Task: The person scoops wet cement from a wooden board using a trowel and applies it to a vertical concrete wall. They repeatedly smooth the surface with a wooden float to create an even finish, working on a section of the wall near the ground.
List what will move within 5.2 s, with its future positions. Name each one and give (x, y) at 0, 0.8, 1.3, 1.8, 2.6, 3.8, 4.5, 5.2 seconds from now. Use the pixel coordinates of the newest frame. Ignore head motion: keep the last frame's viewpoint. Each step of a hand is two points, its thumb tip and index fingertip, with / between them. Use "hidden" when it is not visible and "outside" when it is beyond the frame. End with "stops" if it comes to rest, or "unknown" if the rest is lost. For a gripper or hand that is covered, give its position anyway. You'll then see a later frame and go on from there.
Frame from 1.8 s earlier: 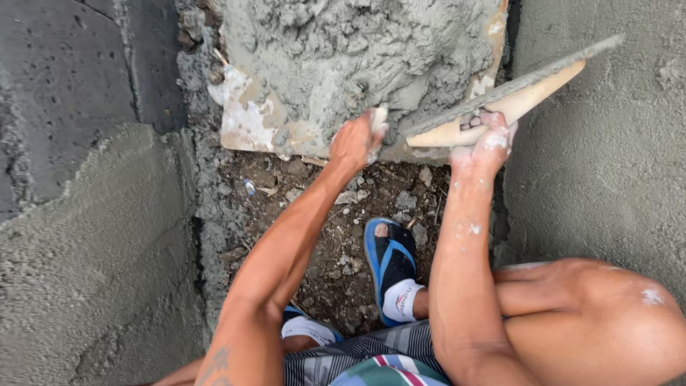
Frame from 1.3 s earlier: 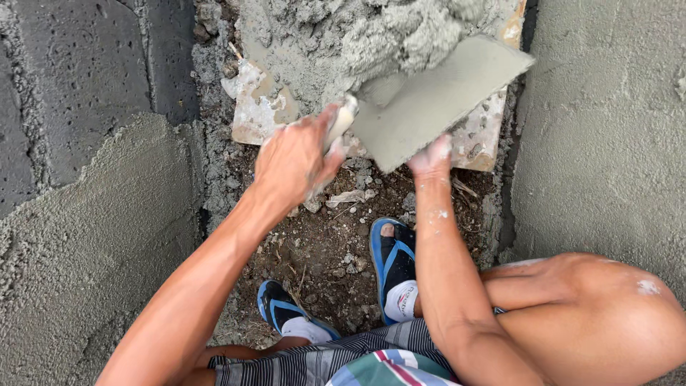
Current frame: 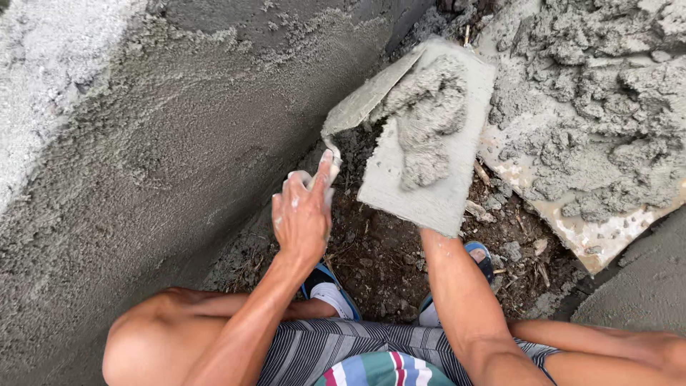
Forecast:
pointed metal trowel with pale handle: (359, 105) (447, 117) (356, 170) (395, 152) (369, 178) (356, 187) (358, 168) (369, 177)
orange plastering float with wooden handle: (429, 137) (453, 153) (415, 61) (286, 60) (378, 78) (337, 86) (259, 109) (193, 102)
left hand: (325, 194)/(328, 157) (347, 187)/(364, 164) (362, 224)/(350, 189) (377, 230)/(368, 195) (370, 233)/(361, 202) (366, 230)/(356, 202) (349, 225)/(342, 200) (361, 229)/(351, 206)
right hand: (437, 136)/(434, 109) (436, 146)/(444, 111) (401, 85)/(411, 30) (304, 78)/(321, 48) (365, 111)/(391, 77) (328, 110)/(351, 73) (279, 163)/(299, 112) (211, 172)/(238, 134)

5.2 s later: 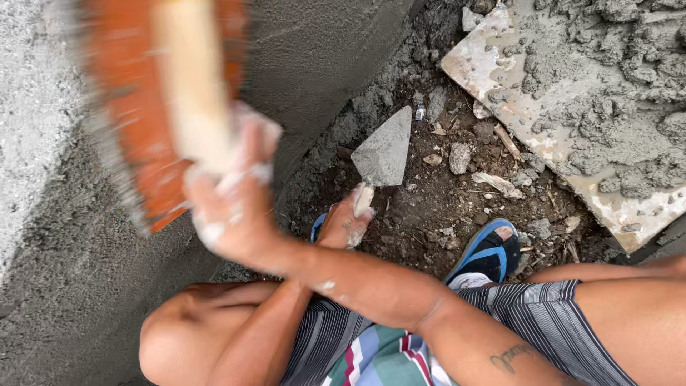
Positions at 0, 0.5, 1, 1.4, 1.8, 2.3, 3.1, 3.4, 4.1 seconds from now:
pointed metal trowel with pale handle: (382, 157) (378, 159) (368, 179) (377, 181) (481, 166) (624, 156) (307, 225) (284, 279) (282, 319)
orange plastering float with wooden handle: (171, 91) (332, 119) (263, 139) (225, 139) (644, 165) outside (374, 202) (315, 202) (287, 251)
left hand: (369, 213)/(361, 186) (351, 223)/(346, 204) (359, 226)/(353, 210) (357, 234)/(352, 208) (433, 203)/(441, 179) (575, 174)/(574, 158) (286, 306)/(290, 264) (269, 331)/(271, 323) (273, 340)/(276, 329)
right hand: (199, 171)/(228, 127) (330, 136)/(356, 117) (264, 175)/(294, 136) (280, 212)/(300, 155) (625, 176)/(671, 171) (685, 259)/(681, 246) (390, 199)/(364, 195) (309, 225)/(324, 184) (284, 289)/(302, 243)

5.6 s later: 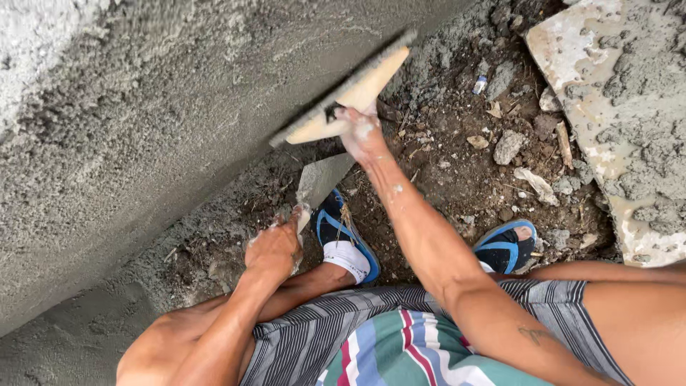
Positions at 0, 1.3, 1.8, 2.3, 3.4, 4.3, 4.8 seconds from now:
pointed metal trowel with pale handle: (319, 182) (325, 175) (337, 169) (330, 174) (494, 143) outside outside
orange plastering float with wooden handle: (345, 94) (335, 83) (456, 29) (338, 91) outside outside outside
left hand: (287, 242)/(297, 210) (294, 230)/(301, 196) (299, 228)/(309, 192) (299, 230)/(305, 193) (422, 183)/(428, 153) outside outside
right hand: (343, 112)/(355, 88) (343, 86)/(340, 81) (491, 40)/(481, 5) (342, 98)/(338, 94) outside outside outside

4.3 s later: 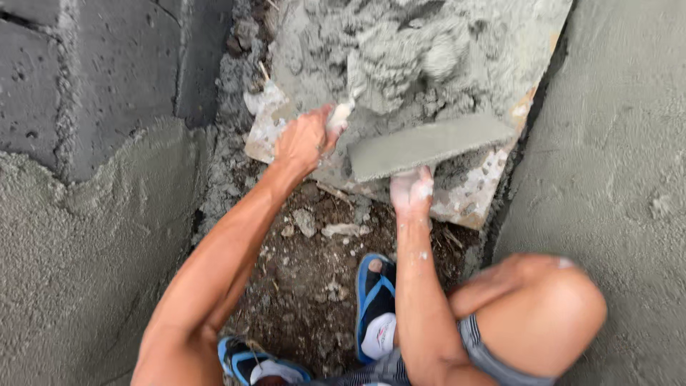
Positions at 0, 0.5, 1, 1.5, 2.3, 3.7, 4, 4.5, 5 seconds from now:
pointed metal trowel with pale handle: (373, 80) (372, 115) (195, 180) (209, 308) (255, 245) (231, 258) (237, 255) (214, 282) (227, 278)
orange plastering float with wooden handle: (429, 148) (406, 117) (313, 151) (154, 209) outside outside outside (102, 204) outside
left hand: (337, 129)/(331, 106) (306, 185)/(324, 148) (222, 267)/(204, 238) (219, 359)/(208, 345) (247, 285)/(245, 270) (209, 311)/(213, 297) (207, 313)/(212, 299) (199, 321)/(203, 301) (211, 320)/(213, 308)
right hand: (416, 162)/(422, 143) (389, 131)/(376, 111) (305, 169)/(296, 142) (151, 251)/(141, 195) outside outside (20, 380)/outside (107, 208)/(106, 159) outside

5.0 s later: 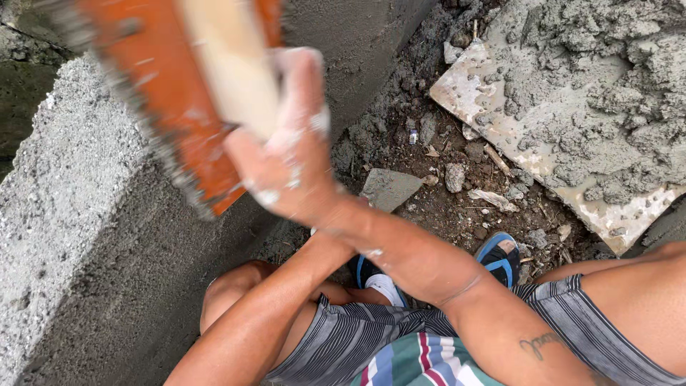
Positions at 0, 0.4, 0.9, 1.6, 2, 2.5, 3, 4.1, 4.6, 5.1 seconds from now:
pointed metal trowel with pale handle: (386, 190) (380, 186) (371, 188) (420, 185) (437, 180) (532, 90) (591, 101) (372, 167) (378, 185) (397, 181)
orange plastering float with wooden handle: (193, 70) (128, 108) (354, 62) (424, 93) (417, 91) (663, 207) (608, 198) (432, 95) (407, 100) (411, 94)
left hand: (356, 220)/(355, 211) (349, 224)/(347, 219) (348, 213)/(347, 201) (350, 215)/(348, 205) (376, 219)/(374, 198) (493, 121)/(489, 105) (547, 128)/(554, 110) (379, 219)/(369, 197) (388, 237)/(373, 217) (400, 234)/(387, 213)
right hand: (245, 123)/(262, 75) (246, 190)/(260, 132) (360, 82)/(394, 41) (410, 130)/(463, 89) (420, 110)/(441, 81) (633, 212)/(656, 207) (598, 211)/(595, 198) (433, 99)/(430, 86) (409, 105)/(415, 82) (412, 107)/(428, 79)

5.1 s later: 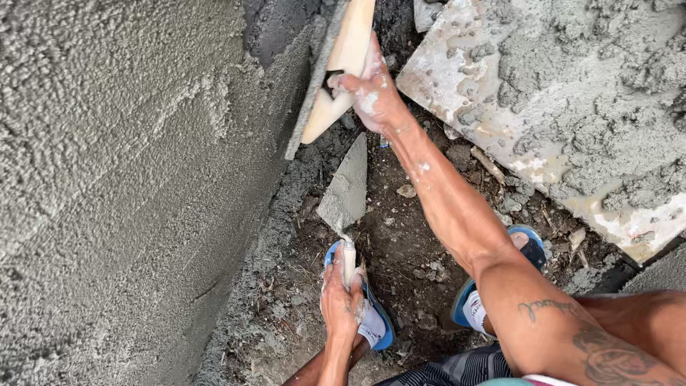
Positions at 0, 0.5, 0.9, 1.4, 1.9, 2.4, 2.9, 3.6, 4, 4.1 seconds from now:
pointed metal trowel with pale handle: (344, 197) (346, 203) (365, 180) (352, 196) (371, 169) (373, 191) outside outside (336, 133) (310, 181)
orange plastering float with wooden handle: (332, 64) (268, 80) (194, 108) (336, 68) (194, 100) (407, 152) outside (629, 119) (508, 100) (426, 69)
left hand: (357, 275)/(336, 247) (360, 271)/(342, 240) (361, 272)/(346, 241) (357, 267)/(342, 236) (361, 269)/(346, 235) (369, 231)/(352, 203) (669, 74)/(665, 49) (536, 190)/(621, 157) (340, 229)/(330, 198) (327, 248)/(312, 216)
right hand: (337, 90)/(357, 27) (280, 109)/(310, 47) (216, 142)/(229, 83) (335, 78)/(353, 39) (209, 105)/(235, 41) (440, 199)/(525, 73) outside (630, 132)/(592, 103) (526, 94)/(478, 71) (431, 65)/(404, 51)

